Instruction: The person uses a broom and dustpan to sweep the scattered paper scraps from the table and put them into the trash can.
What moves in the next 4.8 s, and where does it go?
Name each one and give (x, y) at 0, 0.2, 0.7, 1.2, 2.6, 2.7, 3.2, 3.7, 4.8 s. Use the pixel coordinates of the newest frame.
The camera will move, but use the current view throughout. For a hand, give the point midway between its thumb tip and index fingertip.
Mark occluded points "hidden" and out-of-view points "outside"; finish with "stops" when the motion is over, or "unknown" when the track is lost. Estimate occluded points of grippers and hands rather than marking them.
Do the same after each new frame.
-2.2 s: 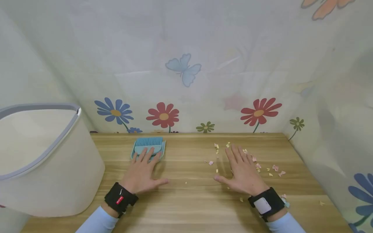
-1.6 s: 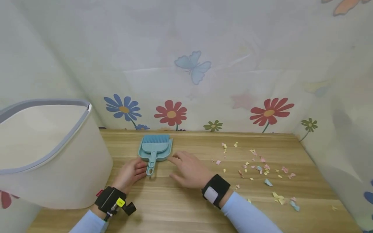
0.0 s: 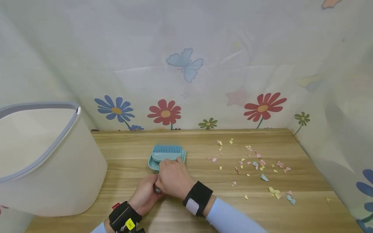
light blue dustpan: (166, 162) (158, 164) (158, 169) (158, 181) (177, 179) (179, 178) stops
small blue hand broom: (167, 155) (166, 155) (186, 154) (207, 190) (222, 136) (219, 136) (210, 146) (206, 149) (195, 150)
bunch of pastel paper scraps: (219, 153) (219, 153) (219, 153) (219, 153) (219, 153) (219, 153) (215, 158) (213, 163) hidden
left hand: (168, 173) (165, 177) (148, 182) (143, 189) (166, 181) (168, 180) stops
right hand: (166, 172) (168, 167) (195, 142) (212, 163) (226, 132) (223, 132) (216, 145) (214, 145) (199, 146)

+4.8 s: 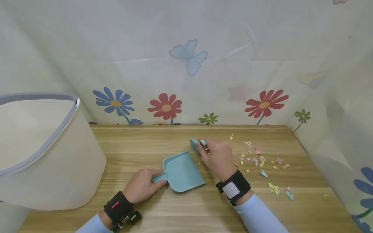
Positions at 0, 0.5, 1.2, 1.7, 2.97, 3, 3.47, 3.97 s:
light blue dustpan: (181, 173) (181, 173) (181, 173) (181, 173) (172, 182) (172, 182) (158, 174) (153, 175)
small blue hand broom: (196, 146) (205, 146) (211, 153) (200, 154) (195, 175) (196, 174) (225, 170) (235, 176)
bunch of pastel paper scraps: hidden (177, 181) (176, 181) (175, 181) (165, 191) (165, 191) (152, 186) (147, 187)
left hand: (170, 175) (170, 175) (169, 175) (170, 175) (160, 182) (159, 182) (145, 179) (137, 181)
right hand: (201, 142) (214, 134) (215, 142) (208, 139) (204, 153) (206, 152) (237, 149) (243, 155)

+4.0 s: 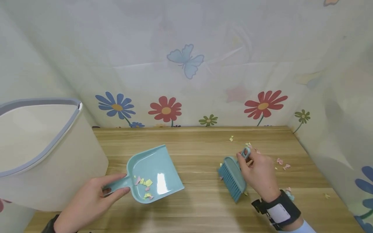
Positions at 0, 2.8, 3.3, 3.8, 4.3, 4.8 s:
light blue dustpan: (152, 175) hidden hidden hidden (162, 160) (176, 167)
small blue hand broom: (233, 176) (265, 178) (267, 181) (261, 193) (239, 183) (226, 162)
bunch of pastel paper scraps: hidden (231, 175) (231, 175) (231, 175) (231, 175) (217, 167)
right hand: (240, 155) (282, 163) (283, 168) (266, 178) (242, 166) (231, 150)

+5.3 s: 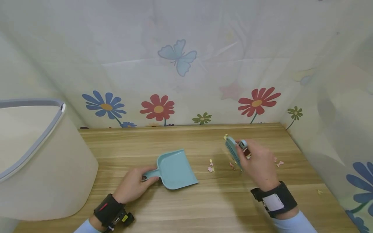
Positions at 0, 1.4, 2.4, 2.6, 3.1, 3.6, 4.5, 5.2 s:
light blue dustpan: (175, 171) (179, 174) (183, 177) (184, 182) (170, 174) (163, 174) (170, 177) (174, 177)
small blue hand broom: (234, 152) (210, 160) (206, 156) (205, 156) (206, 163) (200, 185) (202, 165) (215, 149)
bunch of pastel paper scraps: (212, 167) (196, 177) (178, 179) (178, 183) (163, 176) (157, 175) (163, 180) (165, 182)
left hand: (163, 171) (167, 175) (168, 176) (170, 178) (156, 171) (151, 170) (157, 177) (161, 180)
right hand: (238, 144) (214, 145) (212, 142) (214, 141) (214, 148) (200, 166) (202, 159) (222, 138)

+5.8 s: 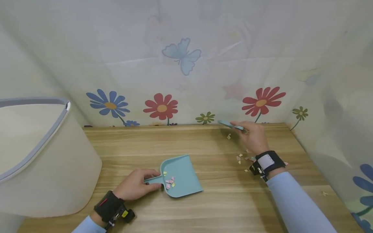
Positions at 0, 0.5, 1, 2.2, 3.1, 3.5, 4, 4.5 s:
light blue dustpan: (178, 177) (179, 177) (179, 176) (180, 177) (177, 177) (177, 177) (176, 177) (172, 174)
small blue hand broom: (231, 126) (232, 150) (239, 145) (209, 161) (212, 168) (206, 168) (206, 161) (233, 174)
bunch of pastel paper scraps: (170, 183) (169, 182) (170, 182) (170, 181) (169, 179) (168, 179) (169, 179) (164, 174)
left hand: (166, 180) (167, 179) (167, 178) (167, 177) (165, 176) (164, 176) (164, 176) (159, 172)
right hand: (234, 126) (238, 149) (245, 138) (208, 148) (212, 151) (204, 151) (216, 146) (244, 159)

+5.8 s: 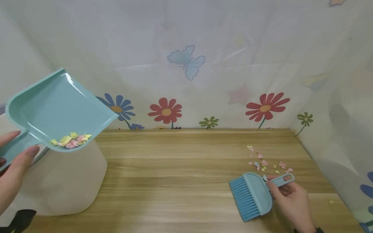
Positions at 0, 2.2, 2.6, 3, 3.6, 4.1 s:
light blue dustpan: hidden (82, 119) (140, 142) (169, 159) (184, 174) (184, 175)
small blue hand broom: (254, 195) (254, 195) (254, 195) (254, 195) (259, 185) (263, 140)
right hand: (269, 177) (269, 178) (269, 179) (269, 179) (274, 168) (270, 136)

